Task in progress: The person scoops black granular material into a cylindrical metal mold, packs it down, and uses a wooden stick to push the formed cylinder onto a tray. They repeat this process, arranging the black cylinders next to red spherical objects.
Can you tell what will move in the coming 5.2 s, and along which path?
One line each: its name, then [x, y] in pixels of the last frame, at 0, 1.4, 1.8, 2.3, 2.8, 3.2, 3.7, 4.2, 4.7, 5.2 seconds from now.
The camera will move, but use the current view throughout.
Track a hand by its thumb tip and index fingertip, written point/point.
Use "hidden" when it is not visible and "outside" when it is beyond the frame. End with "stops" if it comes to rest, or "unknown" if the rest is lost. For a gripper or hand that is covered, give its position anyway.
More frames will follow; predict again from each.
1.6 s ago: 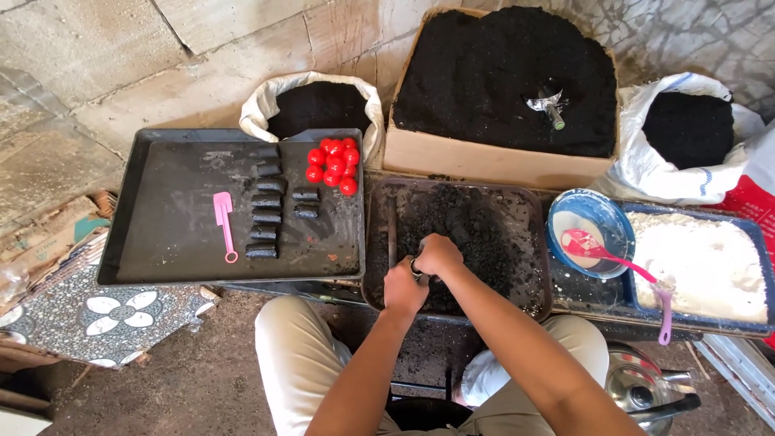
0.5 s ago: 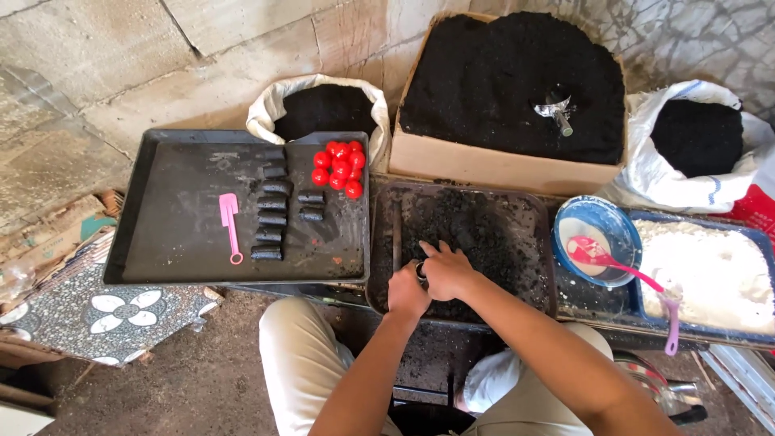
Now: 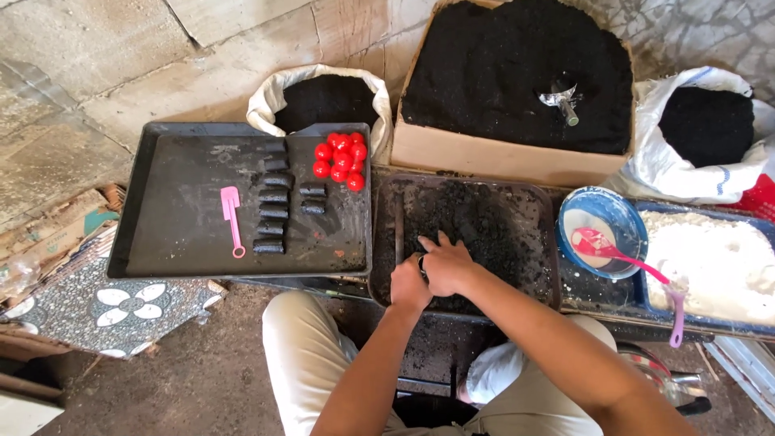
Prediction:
dark wooden stick: [400, 228] [400, 228] [400, 237] [400, 264] [381, 294] [356, 254] [457, 185] [460, 220] [439, 231] [449, 233]
right hand: [436, 284]/[434, 274] [437, 274]/[428, 267] [407, 230]/[404, 226] [404, 254]/[395, 255] [399, 260]/[395, 254] [393, 234]/[386, 233] [453, 218]/[449, 188] [451, 242]/[451, 218] [432, 247]/[433, 237] [428, 212]/[435, 253]

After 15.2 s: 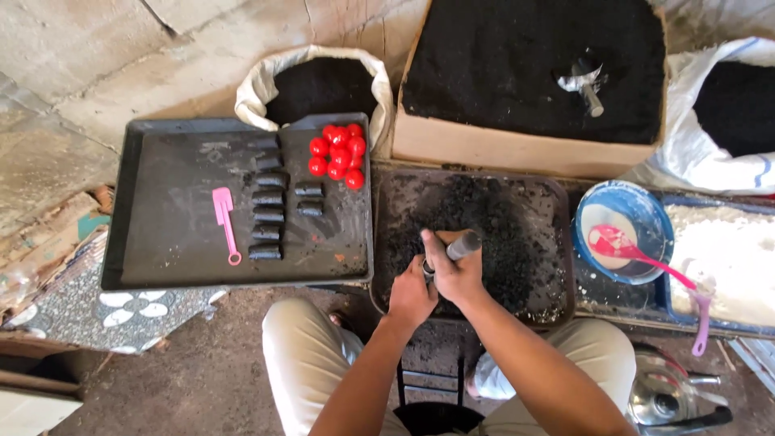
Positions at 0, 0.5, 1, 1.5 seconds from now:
dark wooden stick: [454, 251] [462, 245] stops
right hand: [425, 233]/[436, 271] [432, 226]/[442, 268] [440, 221]/[454, 261] [438, 227]/[449, 266]

